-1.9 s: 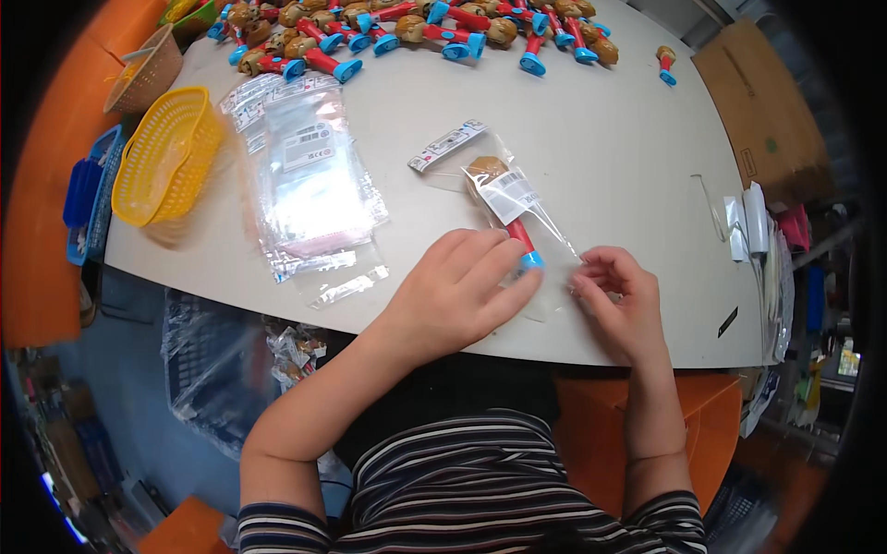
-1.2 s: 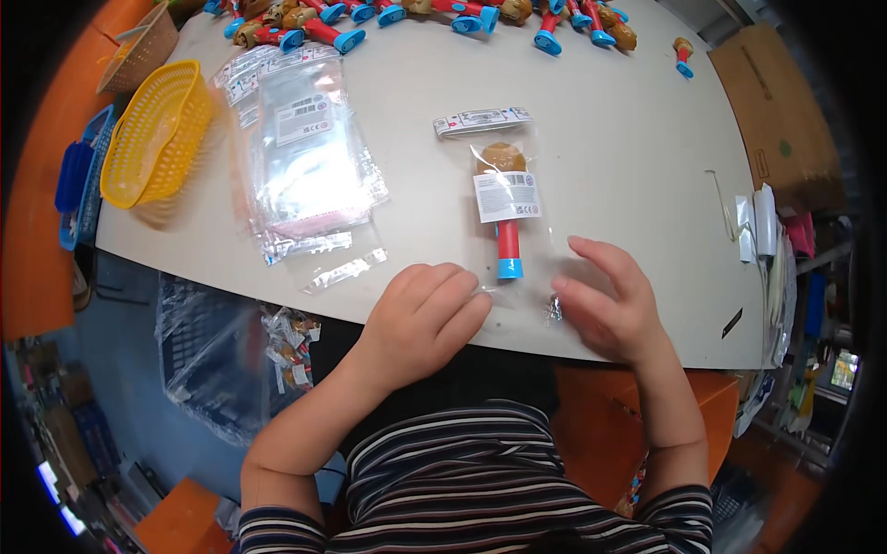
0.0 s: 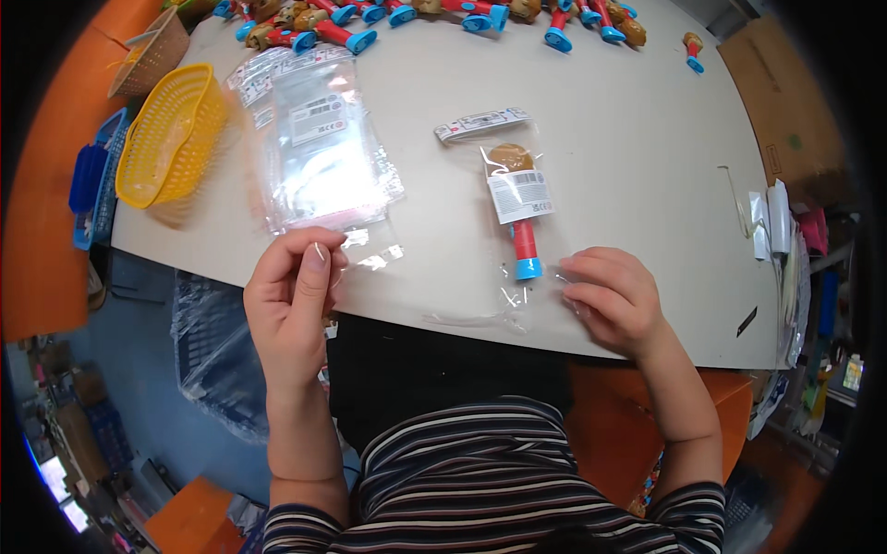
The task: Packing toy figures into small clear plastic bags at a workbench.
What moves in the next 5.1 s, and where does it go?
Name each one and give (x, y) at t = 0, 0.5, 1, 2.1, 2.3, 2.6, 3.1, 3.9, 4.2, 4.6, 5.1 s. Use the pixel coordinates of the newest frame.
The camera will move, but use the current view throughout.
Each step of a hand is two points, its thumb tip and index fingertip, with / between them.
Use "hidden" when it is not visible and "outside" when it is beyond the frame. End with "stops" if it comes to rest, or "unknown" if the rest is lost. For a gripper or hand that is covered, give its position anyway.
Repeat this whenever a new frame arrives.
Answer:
toy figure with brown head, red stem and blue base: (520, 211) (520, 211) (520, 211) (510, 223) (504, 216) (505, 226) (512, 225) (509, 212) (520, 204) (512, 204) (497, 209)
clear plastic bag with printed header and label: (517, 205) (525, 205) (524, 206) (509, 215) (502, 208) (502, 215) (505, 218) (507, 203) (515, 197) (501, 191) (487, 196)
left hand: (339, 253)/(348, 238) (251, 196)/(252, 192) (231, 153)/(216, 127) (478, 302)/(476, 300) (475, 303)/(472, 296) (471, 312)/(468, 308) (475, 311)/(464, 314) (486, 286)/(476, 269) (522, 207)/(453, 130) (525, 200)/(455, 150) (514, 195)/(460, 154)
right hand: (572, 296)/(575, 291) (575, 299)/(577, 291) (576, 295)/(578, 291) (560, 317)/(575, 295) (550, 323)/(551, 297) (556, 301)/(561, 295) (552, 288)/(574, 291) (564, 270)/(574, 270) (554, 247)/(555, 246) (550, 258)/(547, 262) (554, 256)/(554, 262)

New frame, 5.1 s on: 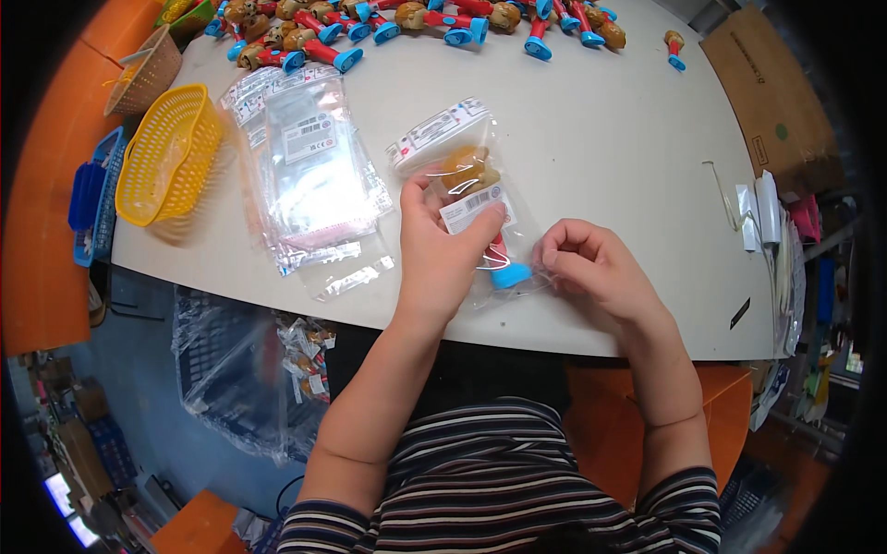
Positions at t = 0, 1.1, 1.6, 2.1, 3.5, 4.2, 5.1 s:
toy figure with brown head, red stem and blue base: (485, 219) (459, 209) (461, 227) (462, 224) (465, 232) (238, 367) hidden
clear plastic bag with printed header and label: (475, 206) (446, 202) (442, 218) (446, 214) (457, 219) (226, 363) hidden
left hand: (500, 205)/(448, 167) (456, 185)/(437, 166) (392, 177)/(411, 155) (408, 175)/(420, 151) (381, 201)/(412, 191) (235, 361)/(207, 326) (343, 194)/(332, 190)
right hand: (542, 261)/(543, 267) (505, 274)/(530, 214) (520, 268)/(502, 250) (505, 278)/(538, 232) (492, 303)/(521, 284) (503, 318)/(519, 261) (502, 243)/(498, 237)

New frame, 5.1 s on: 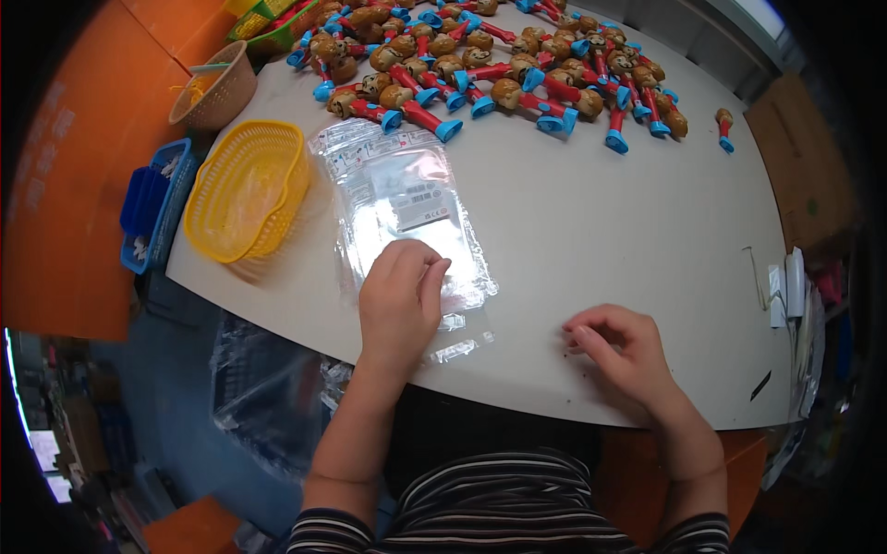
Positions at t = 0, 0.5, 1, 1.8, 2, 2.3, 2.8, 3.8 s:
toy figure with brown head, red stem and blue base: (534, 104) (534, 104) (534, 104) (534, 104) (534, 104) (534, 104) (538, 106) (600, 273)
clear plastic bag with printed header and label: (421, 227) (427, 233) (428, 237) (439, 258) (443, 252) (456, 245) (495, 226) (493, 243)
left hand: (440, 271)/(431, 266) (459, 275)/(451, 266) (475, 276)/(464, 274) (515, 306)/(501, 274) (495, 300)/(489, 276) (476, 281)/(474, 268) (495, 271)/(498, 259) (556, 263)/(555, 258)
right hand: (576, 331)/(572, 324) (528, 260)/(513, 271) (532, 252)/(515, 267) (510, 284)/(539, 285) (513, 277)/(536, 276) (514, 298)/(518, 286) (554, 115)/(571, 103) (623, 301)/(619, 289)

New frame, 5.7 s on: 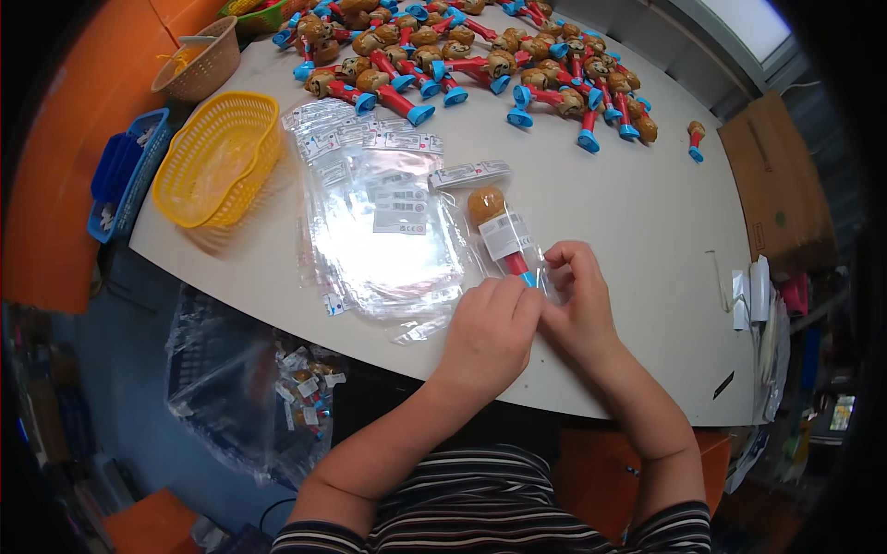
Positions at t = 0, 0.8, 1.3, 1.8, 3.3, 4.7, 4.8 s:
clear plastic bag with printed header and label: (500, 233) (490, 231) (495, 224) (501, 224) (509, 244) (520, 226) (524, 226)
thin clear adhesive backing strip: hidden (544, 302) (400, 321) hidden hidden hidden hidden
left hand: (533, 314)/(534, 304) (543, 324)/(546, 311) (369, 311)/(368, 318) (187, 129)/(182, 126) (479, 307)/(477, 310) (540, 219)/(514, 207) (538, 218)/(511, 204)
right hand: (532, 298)/(551, 263) (556, 299)/(538, 309) (559, 283)/(546, 299) (564, 286)/(550, 299) (558, 310)/(553, 307) (546, 308)/(583, 246) (547, 308)/(586, 245)

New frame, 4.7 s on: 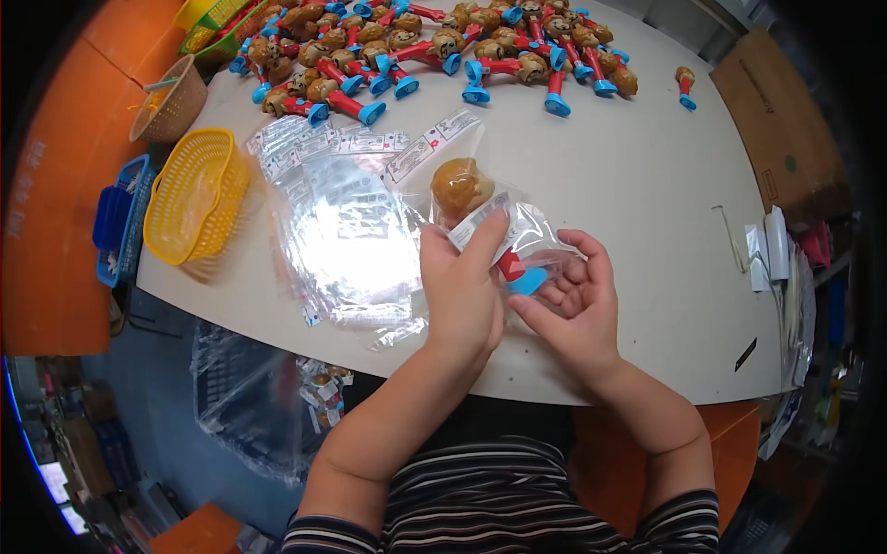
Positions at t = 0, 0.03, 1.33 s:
left hand: (496, 205)/(472, 195) (492, 204)/(469, 192) (385, 187)/(444, 159)

